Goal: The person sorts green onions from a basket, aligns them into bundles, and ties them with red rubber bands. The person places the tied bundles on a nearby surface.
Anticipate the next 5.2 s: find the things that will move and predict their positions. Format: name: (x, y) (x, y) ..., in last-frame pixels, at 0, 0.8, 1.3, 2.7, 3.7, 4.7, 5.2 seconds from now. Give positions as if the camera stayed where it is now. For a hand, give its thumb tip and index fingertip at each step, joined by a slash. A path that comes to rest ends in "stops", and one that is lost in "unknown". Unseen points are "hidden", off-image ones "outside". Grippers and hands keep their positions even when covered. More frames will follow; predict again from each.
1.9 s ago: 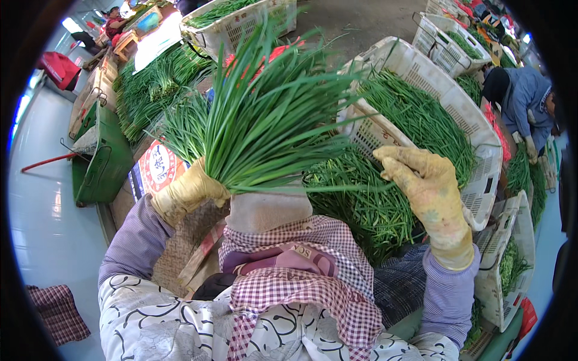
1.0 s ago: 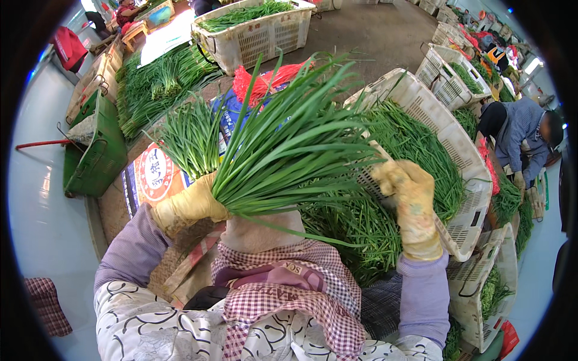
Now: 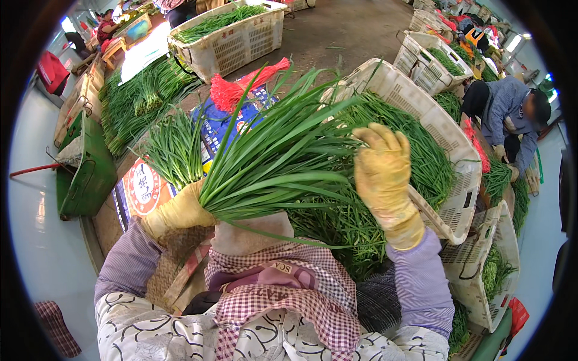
bunch of green onions: (266, 161) (271, 160) (270, 164) (278, 223) (284, 225) (292, 203) (298, 97)
left hand: (223, 223)/(232, 185) (224, 223)/(233, 187) (224, 219)/(234, 184) (215, 223)/(255, 210) (224, 221)/(262, 215) (238, 194)/(270, 163) (249, 143)/(274, 107)
right hand: (359, 156)/(361, 158) (342, 141)/(341, 115) (340, 144)/(338, 135) (324, 218)/(306, 201) (325, 185)/(324, 177) (337, 282)/(324, 273) (266, 143)/(251, 133)

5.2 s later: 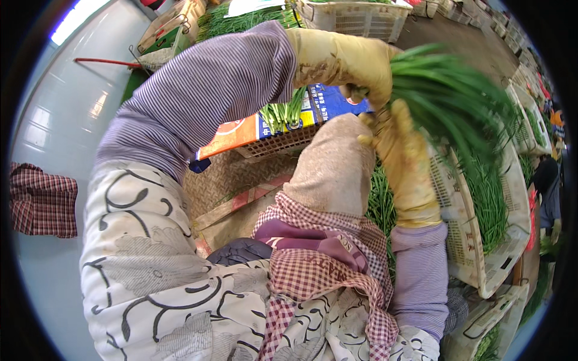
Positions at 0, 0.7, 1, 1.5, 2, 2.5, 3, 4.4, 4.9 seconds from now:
bunch of green onions: (433, 88) (279, 89) (279, 86) (285, 93) (279, 87) (277, 87) (278, 87) (269, 92) (269, 92)
red tie band: hidden hidden hidden hidden hidden (315, 105) (312, 103) (249, 121) (245, 125)
left hand: (379, 105)/(406, 87) (288, 108)/(294, 108) (293, 110)/(300, 112) (260, 95)/(261, 92) (300, 99)/(305, 94) (297, 100)/(301, 93) (296, 101)/(302, 87) (239, 133)/(237, 123) (238, 133)/(239, 134)
right hand: (400, 111)/(381, 98) (276, 100)/(294, 116) (274, 102)/(281, 111) (275, 112)/(297, 102) (288, 112)/(302, 108) (325, 95)/(326, 99) (321, 92)/(318, 97) (283, 100)/(287, 98) (283, 102)/(287, 102)

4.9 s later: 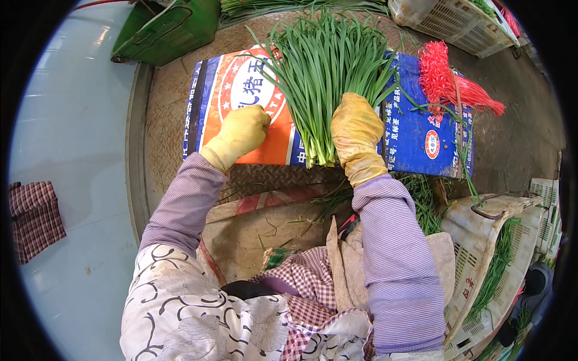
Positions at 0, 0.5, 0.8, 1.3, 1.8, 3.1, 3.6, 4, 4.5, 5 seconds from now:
bunch of green onions: (323, 86) (336, 80) (336, 80) (336, 79) (336, 78) (335, 71) (341, 66) (349, 84) (342, 81) (344, 79)
red tie band: (274, 122) (338, 108) (335, 108) (329, 112) (332, 108) hidden hidden (324, 111) (359, 120) (363, 123)
left hand: (262, 128)/(263, 129) (334, 108)/(333, 115) (331, 110)/(330, 115) (316, 100)/(319, 110) (331, 88)/(328, 115) (369, 107)/(354, 111) (343, 95)/(338, 99) (353, 87)/(348, 75) (358, 164)/(379, 95) (362, 155)/(382, 102)
right hand: (339, 105)/(345, 106) (342, 103)/(345, 101) (331, 114)/(334, 110) (333, 117)/(333, 111) (334, 113)/(334, 112) (312, 130)/(353, 102) (337, 104)/(331, 102) (345, 104)/(337, 115) (384, 108)/(374, 124) (384, 113)/(376, 126)

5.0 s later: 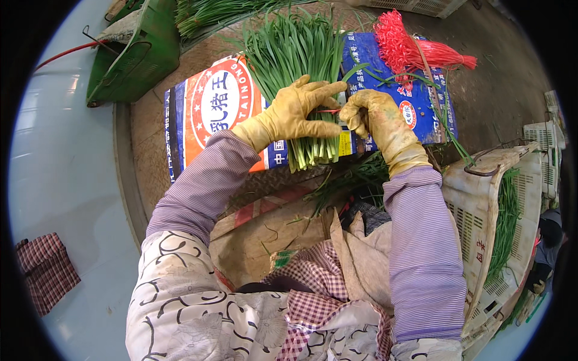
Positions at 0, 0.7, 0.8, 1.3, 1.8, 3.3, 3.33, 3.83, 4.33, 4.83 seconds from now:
bunch of green onions: (300, 74) (294, 76) (293, 77) (311, 95) (296, 89) (283, 83) (283, 78) (269, 52) (281, 51) (293, 98)
red tie band: (329, 111) (336, 108) (337, 108) (341, 106) (299, 118) (290, 125) (288, 124) (291, 124) stops
left hand: (336, 143)/(343, 85) (333, 134)/(348, 102) (335, 132)/(347, 94) (326, 115)/(311, 63) (309, 125)/(266, 91) (272, 81)/(285, 75) (269, 77)/(282, 69) (268, 85)/(281, 72) (298, 94)/(298, 74) (242, 92)/(225, 80)
right hand: (348, 96)/(343, 111) (306, 107)/(311, 117) (318, 105)/(324, 115) (358, 87)/(352, 96) (311, 86)/(306, 94) (265, 107)/(281, 75) (263, 106)/(279, 69) (276, 108)/(271, 59) (275, 76)/(292, 38) (359, 100)/(369, 108)

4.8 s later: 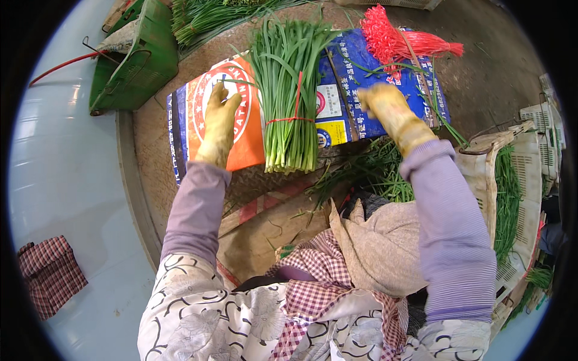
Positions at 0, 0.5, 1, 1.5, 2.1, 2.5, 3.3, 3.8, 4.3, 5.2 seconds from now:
red tie band: (293, 118) (302, 119) (292, 120) (297, 120) (303, 120) (301, 121) (310, 98) (293, 120) (300, 128) (311, 143)
left hand: (241, 92)/(224, 82) (306, 132)/(289, 85) (298, 149)/(277, 90) unknown
right hand: (351, 92)/(362, 99) (324, 134)/(323, 131) (299, 139)/(299, 140) (300, 144)/(302, 140) (316, 127)/(323, 128) (310, 135)/(310, 137) (300, 110)/(301, 108) (297, 104)/(292, 110) (302, 137)/(296, 125) (320, 141)/(320, 137)

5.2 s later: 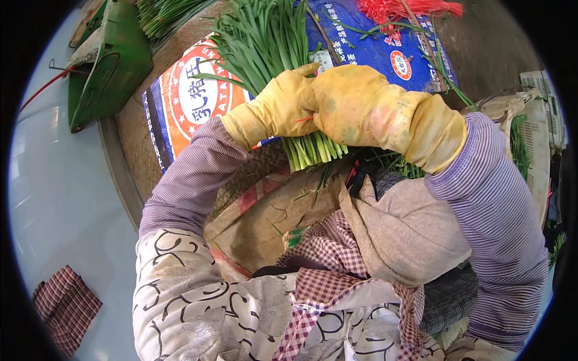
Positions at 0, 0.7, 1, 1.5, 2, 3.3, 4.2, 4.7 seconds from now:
bunch of green onions: (275, 68) (272, 67) (274, 72) (296, 102) (421, 112) outside (483, 331) outside
red tie band: (305, 119) (322, 105) (289, 120) (328, 131) (397, 155) outside (501, 335) outside
left hand: (330, 122)/(343, 100) (305, 101)/(302, 63) (277, 156)/(262, 135) (290, 156)/(298, 128) (385, 149)/(381, 108) (471, 344)/(491, 349) (504, 343)/(512, 327) (473, 356)/(489, 348)
right hand: (317, 118)/(316, 113) (333, 111)/(345, 89) (278, 135)/(316, 78) (285, 167)/(316, 115) (390, 208)/(436, 117) outside (452, 327)/(483, 326) outside

